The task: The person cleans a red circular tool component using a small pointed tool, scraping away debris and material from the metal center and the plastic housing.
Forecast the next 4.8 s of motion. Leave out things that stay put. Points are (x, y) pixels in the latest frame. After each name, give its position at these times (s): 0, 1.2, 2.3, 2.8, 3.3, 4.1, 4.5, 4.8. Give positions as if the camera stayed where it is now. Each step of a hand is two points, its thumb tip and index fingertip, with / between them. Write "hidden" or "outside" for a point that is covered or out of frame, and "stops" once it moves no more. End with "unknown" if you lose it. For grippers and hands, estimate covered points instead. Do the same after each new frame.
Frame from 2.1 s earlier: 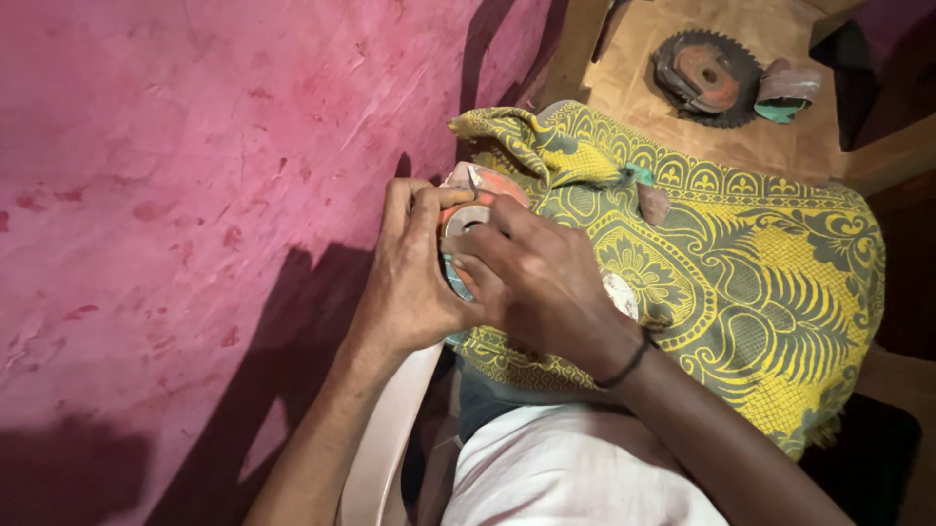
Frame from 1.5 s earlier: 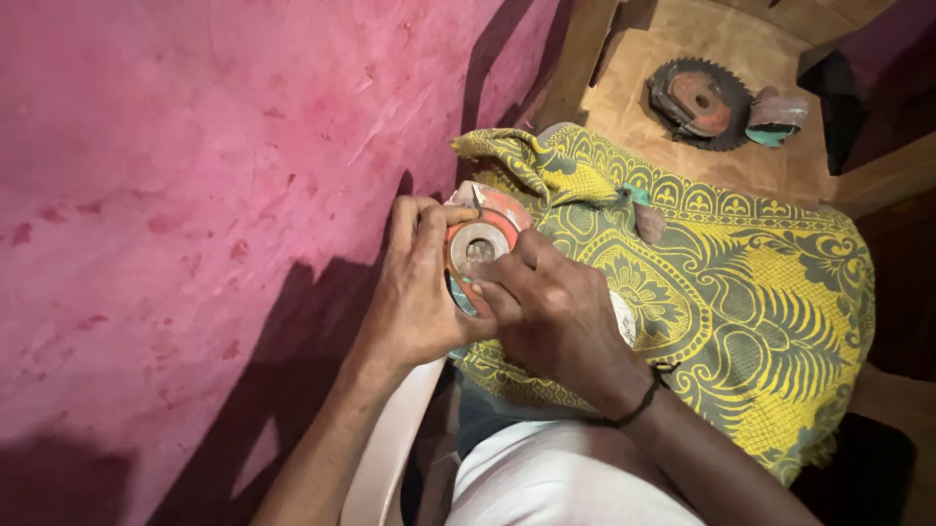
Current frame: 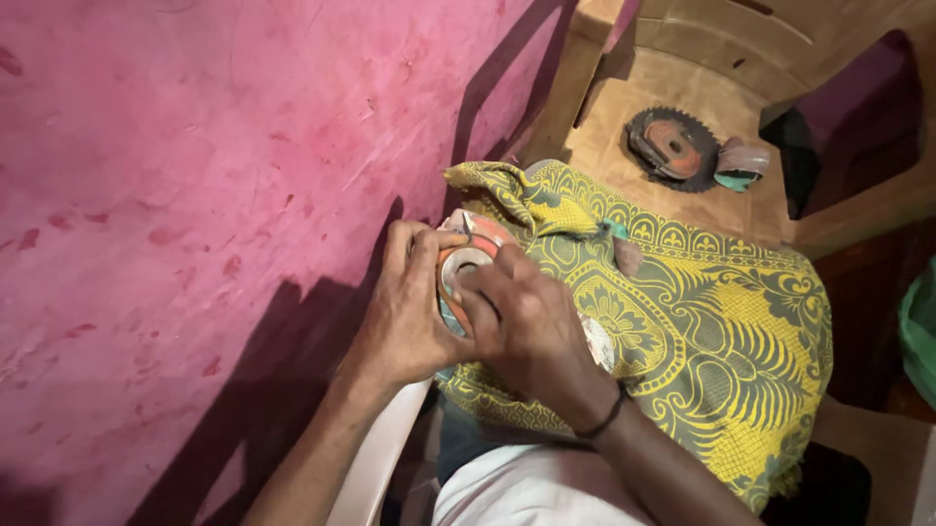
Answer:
small green-tipped scraping tool: (455, 292) (472, 270) (461, 296) (461, 304) (467, 297) (468, 297) (460, 301) (449, 296)
left hand: (484, 321)/(465, 235) (494, 326)/(458, 237) (485, 320)/(460, 235) (487, 319)/(461, 241) (495, 330)/(463, 237) (494, 335)/(467, 239) (493, 331)/(466, 241) (499, 336)/(464, 243)
right hand: (461, 284)/(456, 267) (479, 280)/(480, 264) (470, 297)/(469, 281) (478, 329)/(464, 305) (495, 306)/(487, 292) (477, 311)/(475, 288) (478, 321)/(475, 295) (476, 320)/(470, 293)

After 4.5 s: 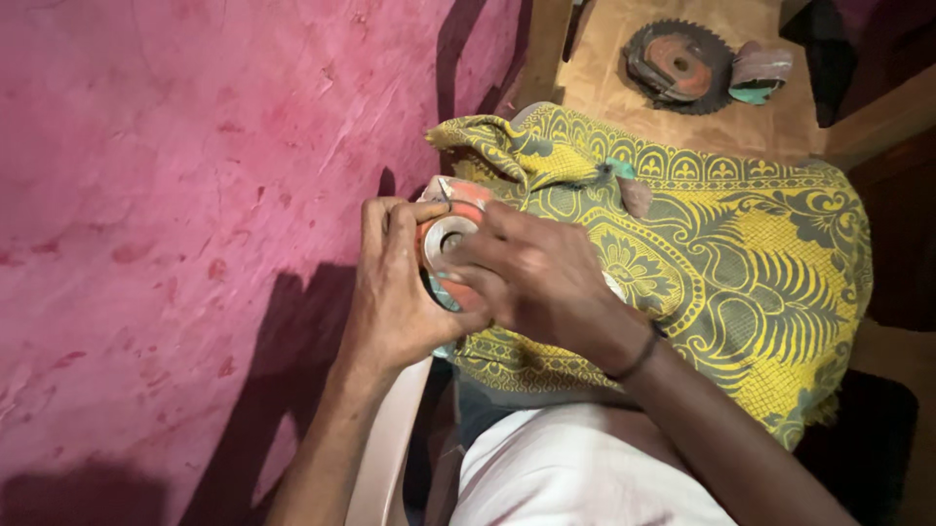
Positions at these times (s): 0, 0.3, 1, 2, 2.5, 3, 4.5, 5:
small green-tipped scraping tool: (443, 273) (431, 269) (447, 280) (426, 233) (444, 254) (479, 272) (476, 241) (477, 268)
left hand: (486, 300)/(442, 206) (493, 304)/(441, 209) (469, 285)/(437, 205) (483, 291)/(429, 207) (488, 292)/(432, 200) (487, 292)/(438, 206) (494, 297)/(433, 209) (492, 287)/(430, 202)
right hand: (466, 291)/(458, 265) (464, 290)/(453, 263) (461, 278)/(441, 259) (446, 246)/(443, 226) (448, 258)/(442, 236) (502, 280)/(481, 258) (498, 256)/(497, 237) (479, 264)/(472, 247)

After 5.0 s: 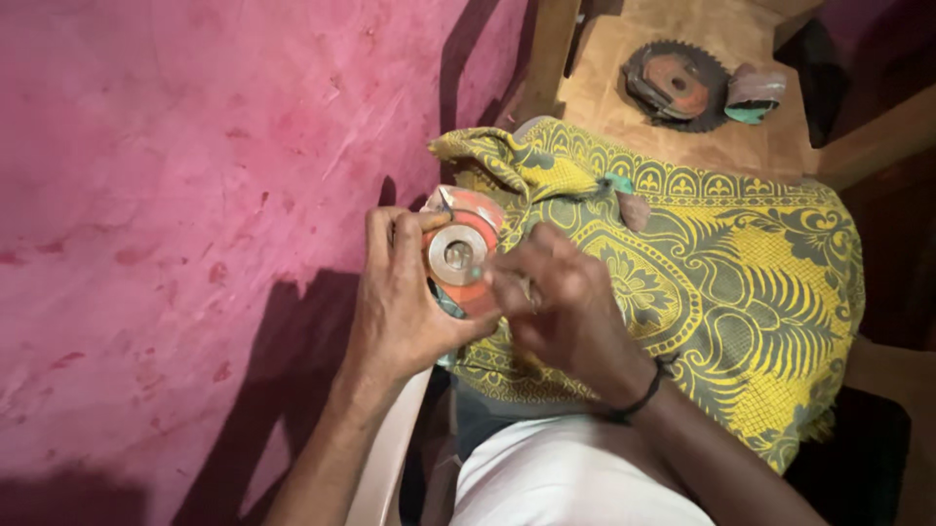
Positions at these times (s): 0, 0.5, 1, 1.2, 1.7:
small green-tipped scraping tool: (480, 272) (456, 278) (463, 271) stops
right hand: (482, 268)/(475, 251) (485, 294)/(480, 276) (486, 284)/(477, 268) (484, 288)/(471, 272) (488, 286)/(481, 270)

